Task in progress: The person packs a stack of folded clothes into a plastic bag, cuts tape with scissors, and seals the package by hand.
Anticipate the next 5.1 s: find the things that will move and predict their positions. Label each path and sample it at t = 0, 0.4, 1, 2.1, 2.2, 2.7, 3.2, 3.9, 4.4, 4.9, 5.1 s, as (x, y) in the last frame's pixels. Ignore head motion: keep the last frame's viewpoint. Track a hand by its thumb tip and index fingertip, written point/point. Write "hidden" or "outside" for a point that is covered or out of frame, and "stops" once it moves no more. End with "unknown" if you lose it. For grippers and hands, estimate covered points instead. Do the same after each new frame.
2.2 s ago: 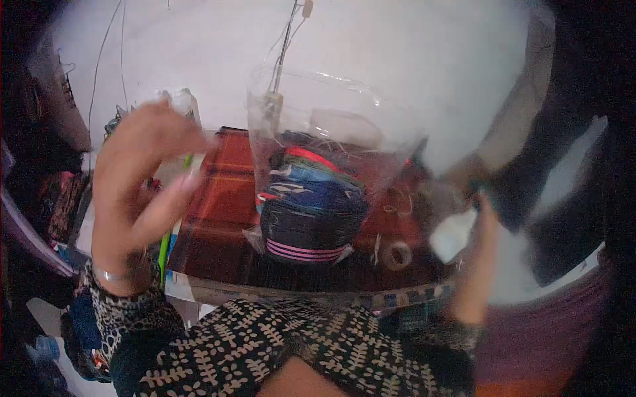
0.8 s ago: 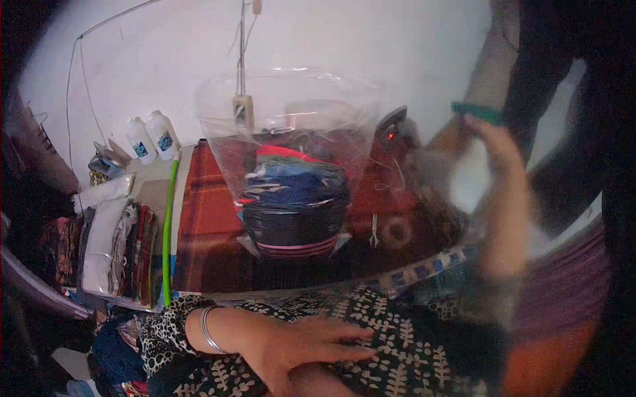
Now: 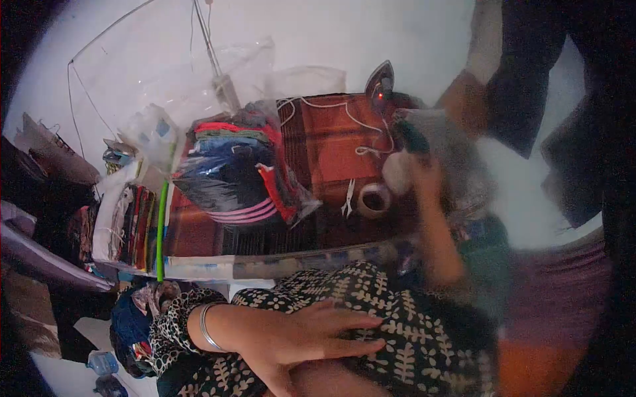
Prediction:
white spray bottle with green trigger: (400, 166) (369, 176) stops
roll of clear packing tape: (374, 200) (355, 208) (326, 224) (338, 247) (336, 249) (328, 249) (321, 249) (328, 252) (328, 252) (329, 265) (319, 271)
left hand: outside/(380, 361) (306, 312)/(330, 278) (324, 246)/(328, 235) (322, 272)/(324, 264) (321, 273)/(323, 265) (316, 278)/(319, 269) (310, 277)/(316, 269) (314, 279)/(322, 271) (316, 283)/(323, 273) (317, 291)/(320, 277) (323, 257)/(320, 246)
right hand: (412, 158)/(423, 156) (357, 219)/(363, 210) (338, 247)/(332, 232) (334, 249)/(342, 233) (333, 250)/(341, 236) (331, 251)/(335, 235) (337, 243)/(330, 234) (347, 251)/(343, 239) (340, 244)/(336, 239) (341, 242)/(340, 243) (331, 246)/(329, 242)

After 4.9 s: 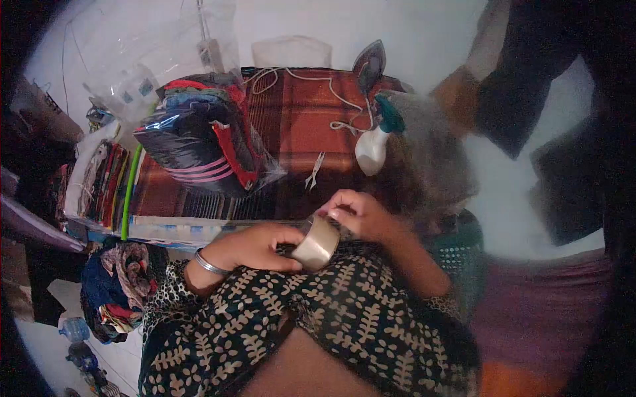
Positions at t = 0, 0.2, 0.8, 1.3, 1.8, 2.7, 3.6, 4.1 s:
roll of clear packing tape: (315, 243) (306, 251) (301, 232) (307, 244) (310, 243) (297, 207) (296, 208) (302, 206)
left hand: (297, 269)/(302, 253) (308, 230)/(306, 216) (304, 208)/(304, 203) (314, 231)/(314, 207) (305, 210)/(317, 210) (253, 168)/(281, 162) (170, 165)/(256, 142) (174, 162)/(264, 139)
right hand: (332, 213)/(330, 214) (320, 218)/(317, 213) (314, 210)/(312, 202) (318, 210)/(315, 200) (314, 217)/(312, 203) (305, 219)/(306, 213) (307, 209)/(310, 208) (312, 209)/(316, 207)

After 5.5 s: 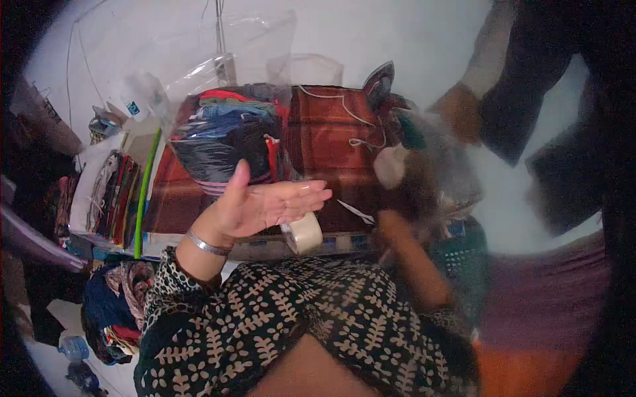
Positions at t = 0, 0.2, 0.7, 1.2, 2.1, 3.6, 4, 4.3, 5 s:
roll of clear packing tape: (302, 233) (319, 238) (316, 267) (310, 277) (306, 283) (304, 285) (300, 304) (295, 302) (299, 278)
scissors with black handles: (362, 215) (393, 210) (391, 262) (373, 264) (382, 276) (391, 285) (370, 284) (369, 278) (389, 292)
left hand: (236, 156)/(322, 186) (284, 156)/(350, 201) (304, 157)/(363, 245) (289, 166)/(356, 257) (250, 152)/(374, 245) (219, 139)/(372, 257) (186, 137)/(373, 271) (197, 138)/(380, 274) (222, 116)/(375, 198)
right hand: (377, 235)/(381, 226) (406, 233)/(413, 218) (414, 292)/(430, 259) (400, 296)/(413, 266) (403, 309)/(420, 275) (412, 317)/(430, 281) (397, 310)/(410, 275) (395, 308)/(408, 278) (414, 320)/(425, 284)

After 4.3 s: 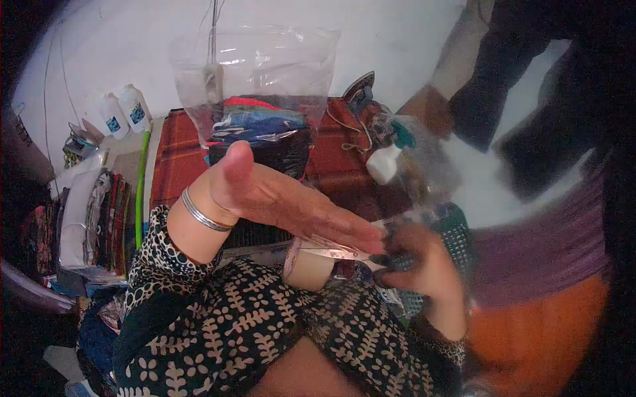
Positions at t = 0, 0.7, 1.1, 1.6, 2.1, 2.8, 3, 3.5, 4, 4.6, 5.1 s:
roll of clear packing tape: (308, 266) (301, 253) (348, 227) (336, 206) (380, 222) (371, 218) (366, 216) (366, 219) (383, 237) (371, 228) (361, 221)
scissors with black handles: (356, 255) (375, 269) (362, 193) (371, 174) stops
left hand: (213, 131)/(372, 239) (224, 113)/(358, 180) (262, 119)/(356, 142) (232, 106)/(327, 125) (297, 105)/(371, 139) (287, 111)/(354, 131) (283, 112)/(348, 129) (285, 115)/(354, 135) (320, 120)/(376, 156) unknown
right hand: (384, 280)/(392, 251) (402, 291)/(408, 257) (360, 207)/(370, 204) (334, 178)/(324, 176) (366, 194)/(365, 201) (448, 222)/(443, 231) (444, 217)/(442, 231) (447, 227)/(442, 236) (369, 182)/(365, 187) (436, 227)/(432, 232) (441, 202)/(435, 204)

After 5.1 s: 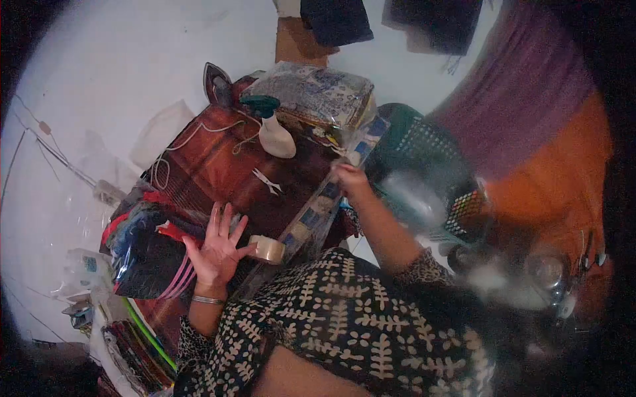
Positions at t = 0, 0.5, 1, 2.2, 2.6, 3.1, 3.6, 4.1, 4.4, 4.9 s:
roll of clear packing tape: (266, 249) (270, 251) (269, 252) (270, 254) (267, 253) (269, 254) (268, 255) (266, 249) (277, 236) (263, 251)
left hand: (179, 235)/(220, 203) (182, 233)/(222, 202) (182, 233)/(225, 202) (236, 234)/(242, 203) (212, 230)/(228, 200) (210, 229)/(230, 201) (205, 230)/(230, 196) (172, 229)/(215, 166) (200, 216)/(215, 169) (253, 243)/(254, 208)
right hand: (335, 164)/(336, 165) (353, 177)/(356, 181) (350, 177)/(358, 185) (260, 214)/(268, 209) (345, 182)/(345, 185) (348, 183)/(350, 189) (338, 193)/(351, 189) (274, 229)/(273, 224) (268, 209)/(270, 207) (252, 233)/(250, 224)

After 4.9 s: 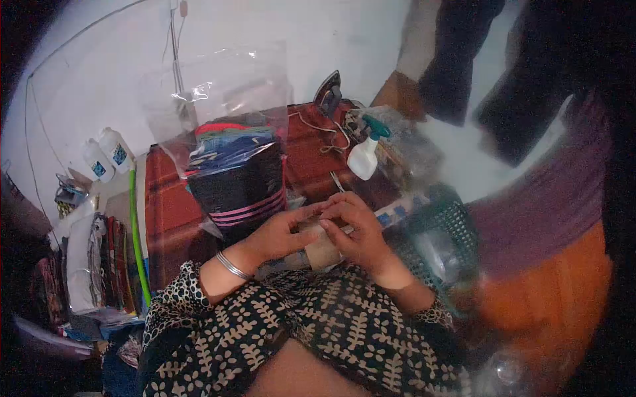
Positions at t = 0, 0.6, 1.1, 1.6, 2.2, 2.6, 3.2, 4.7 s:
roll of clear packing tape: (322, 247) (318, 242) (309, 228) (312, 230) (314, 235) (314, 238) (316, 236) (255, 269)
scissors with black handles: (339, 185) (339, 185) (339, 185) (339, 185) (339, 185) (339, 185) (339, 185) (328, 251)
left hand: (320, 236)/(326, 207) (306, 214)/(325, 213) (286, 194)/(312, 194) (281, 187)/(306, 185) (232, 181)/(298, 189) (227, 184)/(302, 190) (228, 184)/(310, 192) (212, 176)/(298, 242)
right hand: (324, 226)/(327, 218) (324, 221)/(331, 210) (313, 253)/(313, 237) (307, 238)/(313, 236) (310, 242)/(317, 239) (312, 244)/(315, 241) (325, 229)/(326, 228) (363, 270)/(362, 234)

